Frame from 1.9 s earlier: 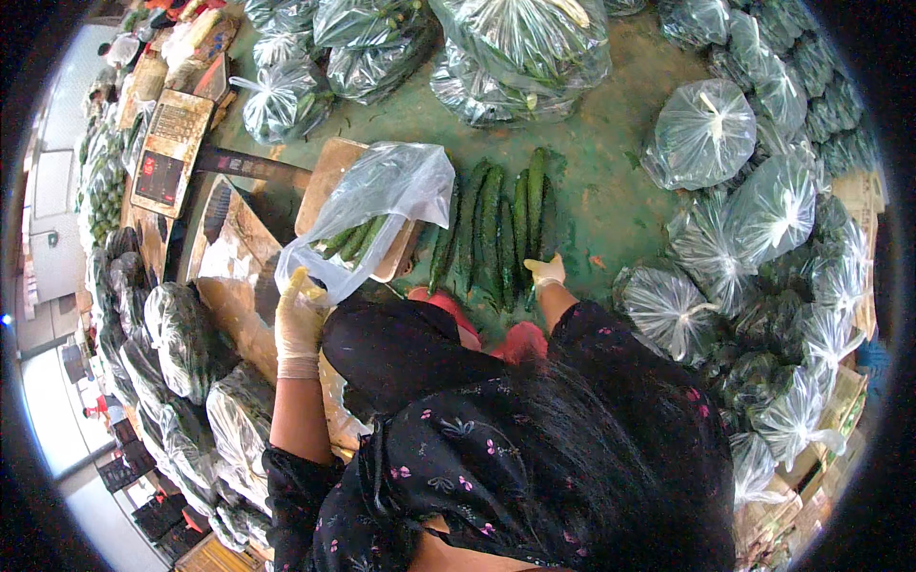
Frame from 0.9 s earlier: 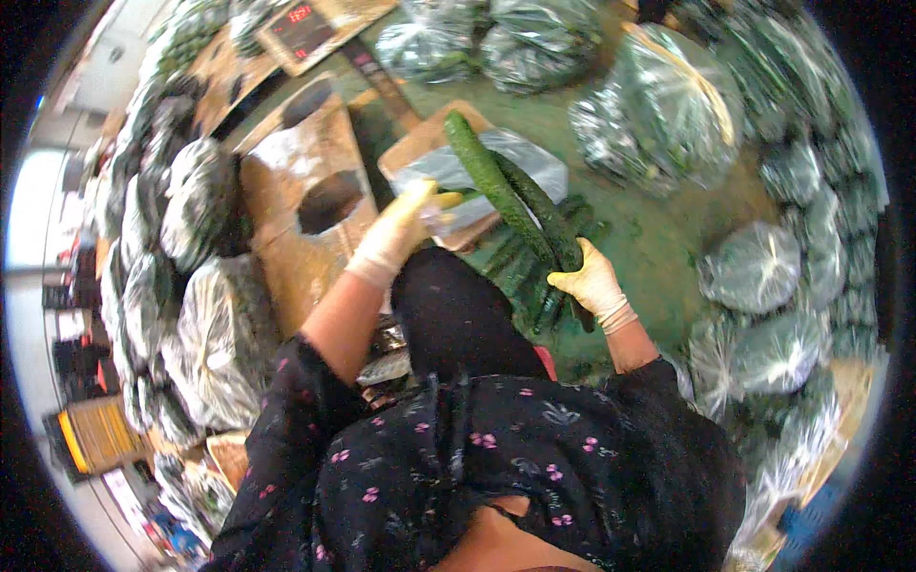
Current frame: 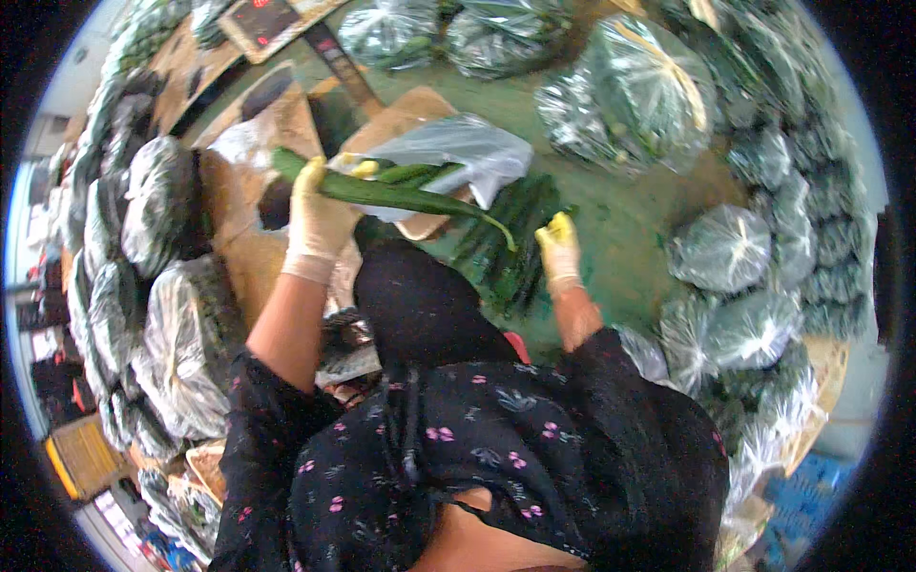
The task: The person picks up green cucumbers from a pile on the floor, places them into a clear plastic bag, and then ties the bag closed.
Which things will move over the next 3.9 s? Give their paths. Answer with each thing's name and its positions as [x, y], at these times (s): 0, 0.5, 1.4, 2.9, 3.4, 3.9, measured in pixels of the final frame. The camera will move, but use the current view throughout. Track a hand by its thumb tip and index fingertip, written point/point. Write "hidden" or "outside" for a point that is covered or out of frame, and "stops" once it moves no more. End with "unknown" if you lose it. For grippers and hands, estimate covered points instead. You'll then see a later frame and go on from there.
long green cucumber: [389, 196] [377, 132] [426, 165] hidden hidden hidden
pair of green cucumbers: hidden hidden [527, 249] [566, 221] [408, 160] [435, 171]
left hand: [323, 162]/[352, 155] [326, 173]/[360, 160] [308, 169]/[349, 160] [336, 209]/[339, 188] [311, 171]/[345, 158] [334, 174]/[358, 171]
right hand: [539, 227]/[552, 214] [392, 186]/[388, 170] [564, 198]/[560, 193] [546, 263]/[558, 231] [432, 185]/[416, 157] [499, 131]/[488, 120]

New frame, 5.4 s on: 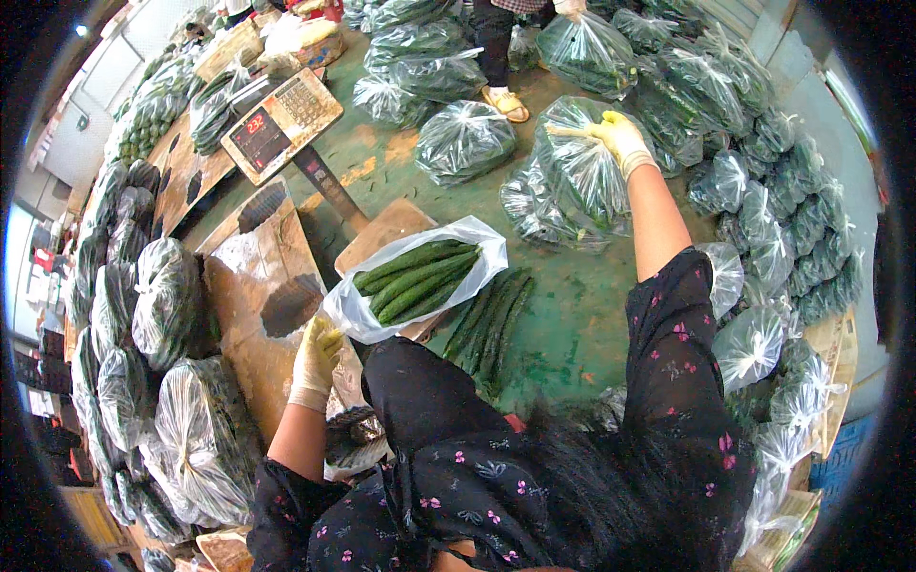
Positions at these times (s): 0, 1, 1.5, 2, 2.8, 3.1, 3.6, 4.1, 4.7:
pair of green cucumbers: [502, 326] [502, 326] [502, 326] [502, 326] [511, 318] [538, 333] [527, 307] [488, 339] [425, 265]
left hand: [313, 317]/[331, 317] [284, 367]/[304, 365] [278, 388]/[300, 383] [280, 391]/[301, 387] [289, 375]/[308, 376] [310, 340]/[330, 340] [346, 299]/[351, 295] [363, 301]/[370, 302] [323, 274]/[349, 272]
right hand: [592, 130]/[610, 115] [525, 88]/[535, 69] [502, 32]/[515, 22] [526, 212]/[520, 204] [492, 351]/[517, 344] [524, 352]/[531, 347] [542, 378]/[537, 333] [514, 350]/[484, 345] [413, 264]/[409, 265]

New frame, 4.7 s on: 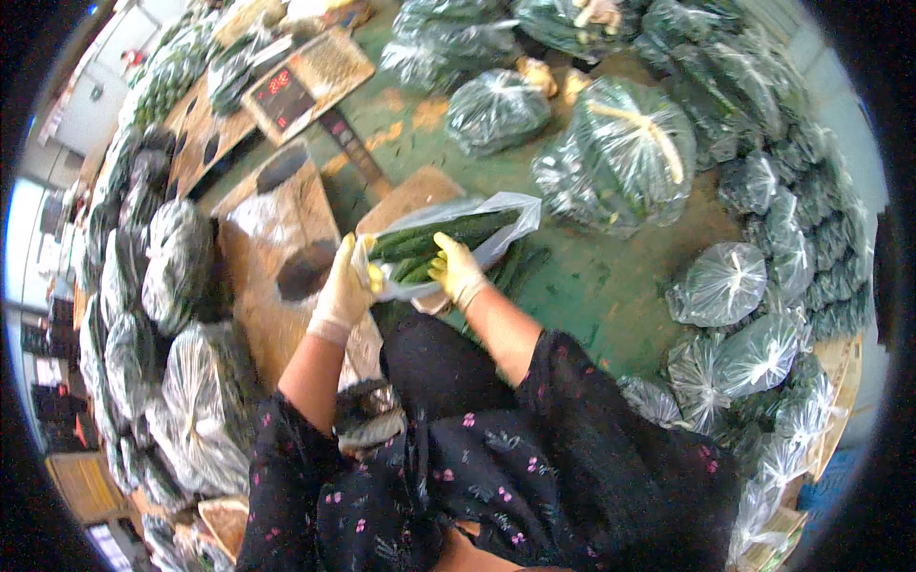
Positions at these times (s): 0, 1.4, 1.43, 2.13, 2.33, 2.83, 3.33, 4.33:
clear plastic bag: [447, 243] [442, 241] [443, 242] [428, 250] stops
thick green cucumber: hidden [399, 253] [403, 252] [459, 193] [549, 204] [552, 313] [499, 310] [499, 310]
left hand: [346, 241]/[373, 240] [350, 253]/[379, 250] [351, 250]/[381, 248] [327, 250]/[363, 245] [327, 251]/[358, 249] [335, 251]/[367, 247] [350, 270]/[368, 267] [393, 286]/[389, 284]
right hand: [440, 234]/[435, 235] [420, 275]/[412, 270] [422, 279]/[413, 275] [453, 207]/[448, 181] [577, 194]/[583, 170] [556, 281]/[573, 271] [469, 221]/[470, 210] [506, 266]/[536, 232]

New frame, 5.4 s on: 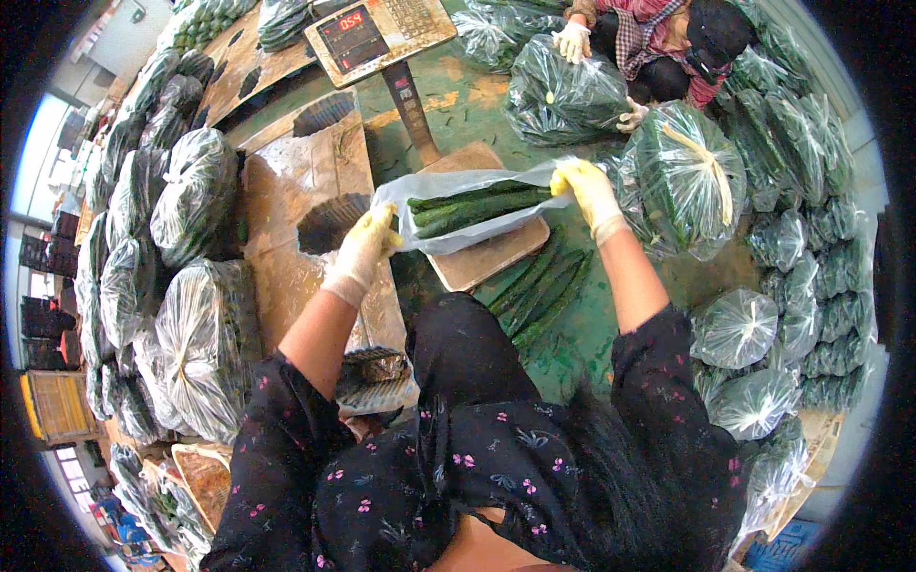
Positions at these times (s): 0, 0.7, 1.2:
left hand: [389, 209]/[398, 215] [394, 230]/[391, 217] [359, 266]/[360, 258]
right hand: [558, 166]/[555, 173] [576, 215]/[607, 181] [577, 282]/[597, 267]

